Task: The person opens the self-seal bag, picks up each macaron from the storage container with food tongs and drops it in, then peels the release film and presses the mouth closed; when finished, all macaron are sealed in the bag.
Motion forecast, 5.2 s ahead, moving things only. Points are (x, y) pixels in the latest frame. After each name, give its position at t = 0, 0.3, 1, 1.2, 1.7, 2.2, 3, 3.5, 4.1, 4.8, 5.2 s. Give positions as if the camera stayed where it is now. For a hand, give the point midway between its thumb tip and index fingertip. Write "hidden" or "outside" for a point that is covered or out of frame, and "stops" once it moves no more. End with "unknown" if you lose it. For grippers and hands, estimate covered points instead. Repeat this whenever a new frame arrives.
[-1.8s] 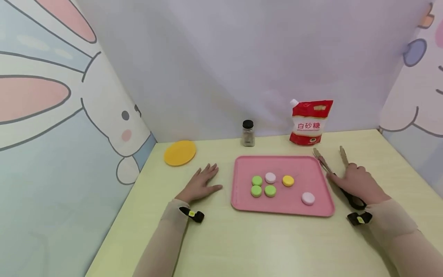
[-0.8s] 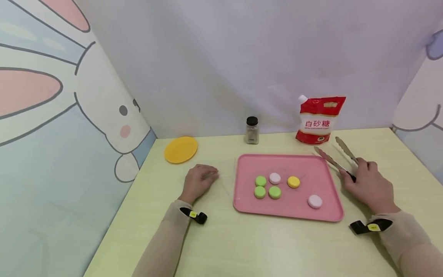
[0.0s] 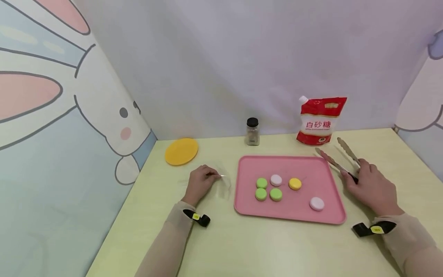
metal food tongs with black handle: (345, 164) (344, 161) (342, 162) (343, 163) (343, 163) (327, 165) (292, 166) (244, 160) (233, 167) (225, 168) (245, 166)
clear self-seal bag: (213, 180) (213, 179) (216, 176) (217, 176) (218, 173) (217, 172) (210, 164) (207, 163) (212, 166) stops
pale pink macaron: (276, 180) (276, 180) (276, 180) (276, 180) (276, 180) (276, 180) (270, 165) (228, 160) (219, 168) (213, 174) (210, 177)
left hand: (219, 177) (218, 175) (218, 175) (217, 174) (216, 173) (213, 167) (210, 165) (208, 166) (213, 167) stops
right hand: (356, 169) (354, 172) (351, 171) (352, 170) (352, 170) (333, 177) (303, 178) (255, 169) (244, 175) (234, 174) (252, 173)

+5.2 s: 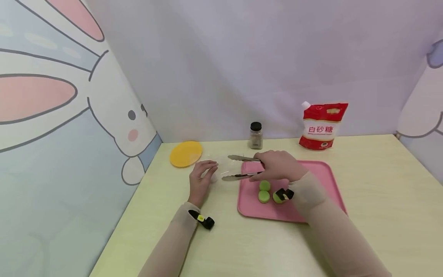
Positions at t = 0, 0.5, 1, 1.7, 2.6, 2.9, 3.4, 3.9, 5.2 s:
metal food tongs with black handle: (248, 168) (283, 164) (285, 176) (285, 181) (285, 182) (286, 181) (287, 179) (277, 177) (238, 173)
green macaron: (264, 185) (264, 185) (264, 185) (266, 182) (267, 180) (268, 180) (270, 177) (260, 175) (224, 171)
right hand: (255, 175) (292, 175) (296, 187) (296, 192) (298, 192) (299, 192) (298, 191) (290, 188) (246, 181)

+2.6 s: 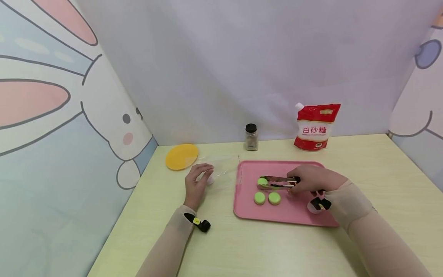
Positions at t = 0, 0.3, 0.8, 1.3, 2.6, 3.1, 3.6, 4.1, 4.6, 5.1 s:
metal food tongs with black handle: (280, 182) (281, 182) (282, 180) (272, 178) (233, 174) (232, 175) (231, 175) (230, 176) (233, 176) (251, 169)
green macaron: (262, 182) (263, 181) (265, 179) (255, 176) (219, 173) (219, 173) (218, 174) (217, 182) stops
right hand: (293, 193) (294, 192) (293, 191) (285, 189) (242, 183) (242, 184) (240, 184) (242, 185) (242, 183) (261, 180)

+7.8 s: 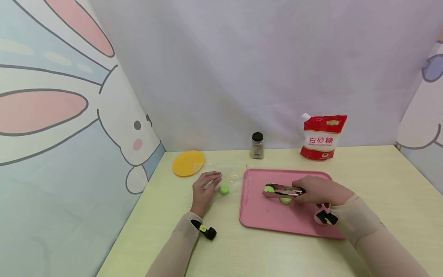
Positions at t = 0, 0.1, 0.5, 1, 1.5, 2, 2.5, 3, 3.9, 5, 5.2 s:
metal food tongs with black handle: (285, 191) (285, 191) (285, 189) (285, 191) (286, 189) (278, 188) (248, 181) (244, 182) (244, 182) (243, 177) (247, 181)
green macaron: (269, 189) (269, 189) (268, 189) (268, 190) (271, 187) (263, 185) (235, 180) (231, 181) (231, 181) (230, 186) (230, 186)
right hand: (297, 202) (297, 202) (299, 202) (298, 202) (299, 202) (290, 200) (259, 191) (255, 192) (256, 192) (252, 183) (254, 188)

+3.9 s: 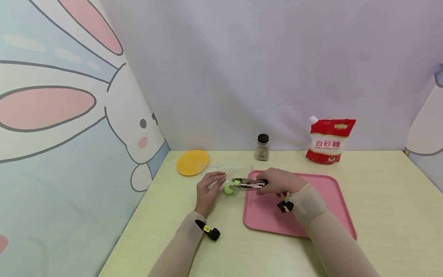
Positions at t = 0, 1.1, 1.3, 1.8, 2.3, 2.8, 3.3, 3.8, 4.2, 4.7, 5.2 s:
metal food tongs with black handle: (249, 184) (249, 179) (252, 183) (288, 179) (335, 202) (346, 209) (346, 206) (343, 207) (344, 206) (344, 205) (335, 202)
pale pink macaron: (325, 223) (325, 223) (325, 223) (325, 223) (325, 223) (325, 209) (325, 203) (323, 198) (325, 196) (326, 195) (320, 192)
right hand: (261, 194) (258, 185) (259, 190) (296, 190) (341, 212) (355, 220) (351, 217) (350, 219) (351, 217) (351, 216) (341, 213)

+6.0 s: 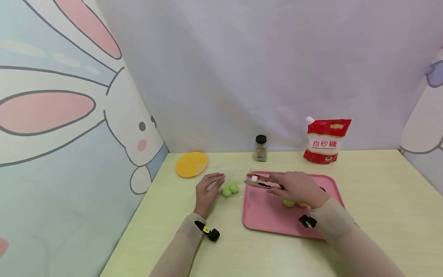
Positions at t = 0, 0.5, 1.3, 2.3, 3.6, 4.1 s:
metal food tongs with black handle: (267, 182) (246, 182) (238, 181) (246, 181) (295, 183) (326, 201)
pale pink macaron: (255, 178) (235, 179) (228, 178) (227, 183) stops
right hand: (270, 192) (251, 190) (244, 189) (249, 186) (293, 188) (331, 210)

